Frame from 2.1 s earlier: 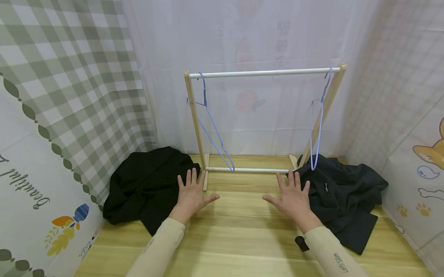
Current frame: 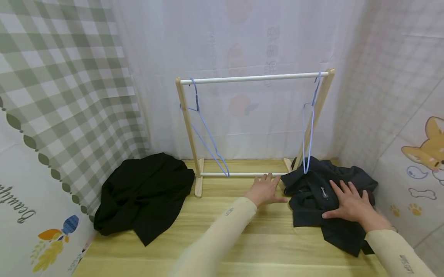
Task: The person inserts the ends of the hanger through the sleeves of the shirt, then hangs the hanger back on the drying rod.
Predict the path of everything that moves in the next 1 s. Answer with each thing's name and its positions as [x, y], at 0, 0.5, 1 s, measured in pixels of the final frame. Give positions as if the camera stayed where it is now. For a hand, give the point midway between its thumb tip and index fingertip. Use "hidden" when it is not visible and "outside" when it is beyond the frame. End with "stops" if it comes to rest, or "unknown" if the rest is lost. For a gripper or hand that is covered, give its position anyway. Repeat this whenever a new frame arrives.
dark gray collared shirt: [330, 195] [331, 195] [327, 208]
left hand: [289, 189] [301, 191] [303, 197]
right hand: [334, 197] [335, 210] [333, 230]

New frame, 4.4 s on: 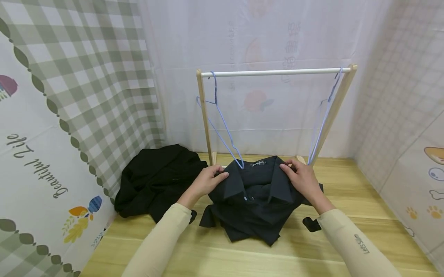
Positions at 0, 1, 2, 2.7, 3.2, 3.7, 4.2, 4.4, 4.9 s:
dark gray collared shirt: [253, 200] [251, 212] stops
light blue wire hanger: [323, 121] [323, 121] [323, 120] [328, 120] [334, 117] [322, 142] [295, 174] [293, 186] [271, 187]
right hand: [287, 166] [289, 184] [338, 110] [337, 107] [347, 106] [338, 139] [320, 170] [315, 177] [284, 173]

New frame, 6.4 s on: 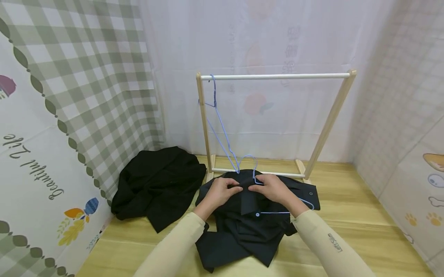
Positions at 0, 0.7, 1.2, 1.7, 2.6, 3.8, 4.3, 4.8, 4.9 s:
dark gray collared shirt: [248, 218] [251, 213] [252, 213] [255, 213] [251, 213] [260, 213] [269, 211] stops
light blue wire hanger: [256, 194] [274, 192] [275, 188] [287, 187] [280, 191] [305, 195] [321, 194] [319, 193] [316, 192]
left hand: [246, 188] [221, 192] [220, 185] [221, 189] [203, 175] [173, 169] [139, 164] [127, 172] [136, 170]
right hand: [259, 189] [277, 183] [278, 180] [292, 178] [286, 180] [313, 185] [331, 184] [329, 183] [324, 183]

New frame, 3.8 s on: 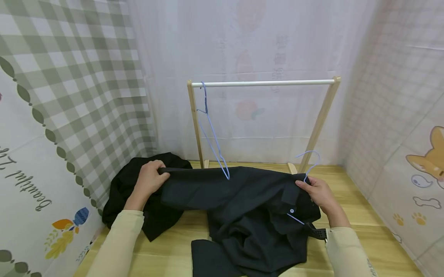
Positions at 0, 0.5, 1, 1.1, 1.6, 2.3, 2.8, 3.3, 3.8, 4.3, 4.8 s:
dark gray collared shirt: [253, 215] [262, 213] [265, 215] [264, 215] [260, 216] [256, 221] [251, 222] [247, 222] stops
light blue wire hanger: [297, 196] [312, 195] [310, 193] [307, 193] [293, 194] [274, 197] [267, 197] [256, 196] [246, 193] [235, 190] [235, 189]
left hand: [166, 175] [131, 170] [119, 179] [128, 177] [205, 181] [238, 187] [224, 192] [235, 185] [237, 182] [225, 180] [227, 181]
right hand: [304, 186] [321, 185] [319, 184] [314, 184] [296, 183] [274, 187] [268, 184] [259, 184] [269, 190] [289, 194] [271, 210]

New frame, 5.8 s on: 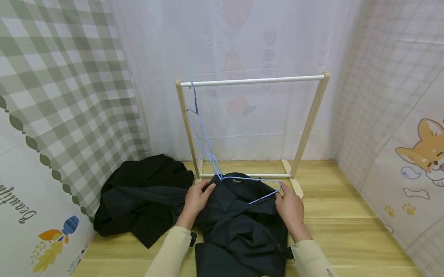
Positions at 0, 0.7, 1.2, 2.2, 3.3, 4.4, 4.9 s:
light blue wire hanger: [229, 192] [224, 194] [226, 193] [225, 195] [231, 198] [263, 193] [255, 192]
left hand: [218, 184] [216, 187] [219, 185] [223, 187] [230, 190] [202, 194] [215, 183]
right hand: [285, 188] [282, 193] [288, 196] [286, 196] [274, 189] [290, 186] [282, 188]

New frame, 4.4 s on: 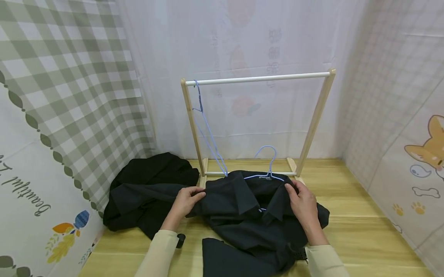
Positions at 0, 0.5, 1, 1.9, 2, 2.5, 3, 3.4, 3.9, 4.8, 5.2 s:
dark gray collared shirt: [253, 219] [250, 217] [251, 218] [249, 214] [249, 213] [244, 206] [243, 203] [244, 203] [251, 202] [250, 205] [251, 210]
light blue wire hanger: [268, 191] [259, 190] [258, 193] [238, 183] [237, 182] [227, 172] [226, 172] [227, 172] [229, 176] [234, 179] [245, 186]
left hand: [207, 191] [220, 181] [236, 185] [218, 180] [217, 180] [207, 177] [207, 178] [207, 179] [209, 179] [214, 181] [224, 186]
right hand: [294, 184] [286, 186] [284, 188] [298, 190] [297, 190] [295, 196] [293, 206] [303, 209] [349, 194] unknown

